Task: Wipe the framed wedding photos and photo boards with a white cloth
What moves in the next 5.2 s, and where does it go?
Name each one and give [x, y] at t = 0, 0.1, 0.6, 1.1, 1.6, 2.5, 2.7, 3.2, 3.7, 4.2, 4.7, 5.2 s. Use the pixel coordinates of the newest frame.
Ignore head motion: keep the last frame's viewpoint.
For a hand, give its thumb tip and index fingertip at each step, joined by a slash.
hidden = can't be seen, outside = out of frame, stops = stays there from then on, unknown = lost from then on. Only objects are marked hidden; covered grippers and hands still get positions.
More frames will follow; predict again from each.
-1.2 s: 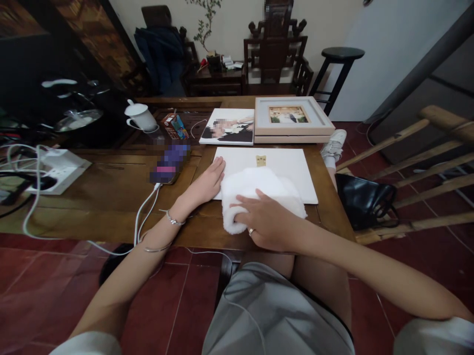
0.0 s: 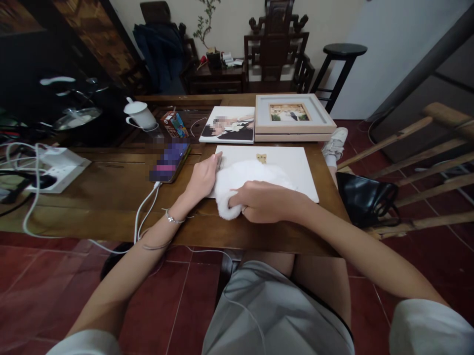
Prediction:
fluffy white cloth: [253, 185] [260, 170] [236, 151] [268, 146] [305, 172] [297, 145] [301, 160] [305, 190] [307, 158] [314, 164] [271, 169] [280, 149]
large wedding photo board with white back and gold stand: [265, 174] [262, 172] [263, 173] [264, 173] [264, 172] [264, 173] [265, 172] [264, 172] [264, 172] [261, 171] [259, 168] [248, 149]
left hand: [216, 155]/[225, 156] [224, 162]/[228, 170] [226, 170]/[230, 173] [226, 171]/[231, 173] [227, 173]/[229, 162] [227, 174]/[230, 164] [227, 173]/[229, 164] [227, 173]/[230, 164] [224, 172]/[220, 159] [210, 155]/[206, 152] [189, 146]/[201, 145] [196, 144]/[209, 145]
right hand: [247, 205]/[237, 215] [251, 187]/[240, 193] [224, 156]/[218, 162] [260, 144]/[253, 148] [303, 192]/[288, 194] [294, 160]/[284, 163] [299, 180]/[286, 182] [315, 214]/[300, 221] [302, 176]/[289, 172] [304, 186]/[293, 182] [249, 192]/[244, 193] [272, 183]/[267, 189]

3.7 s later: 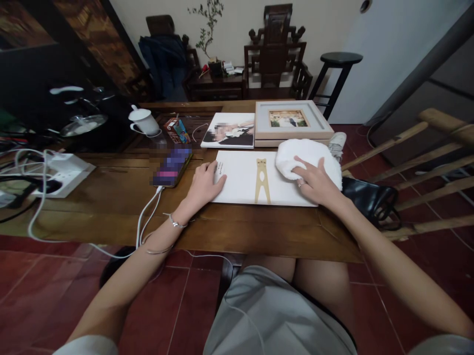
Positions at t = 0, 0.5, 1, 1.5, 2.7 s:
fluffy white cloth: [307, 163] [313, 168] [270, 174] [279, 155] [310, 174]
large wedding photo board with white back and gold stand: [264, 177] [261, 175] [259, 173] [248, 155] [242, 191]
left hand: [225, 176]/[221, 164] [211, 160]/[208, 157] [192, 152]/[203, 151] [198, 150]/[211, 150] [217, 236]/[223, 212]
right hand: [301, 180]/[289, 176] [304, 190]/[293, 187] [250, 196]/[245, 198] [272, 187]/[267, 193] [308, 150]/[292, 146]

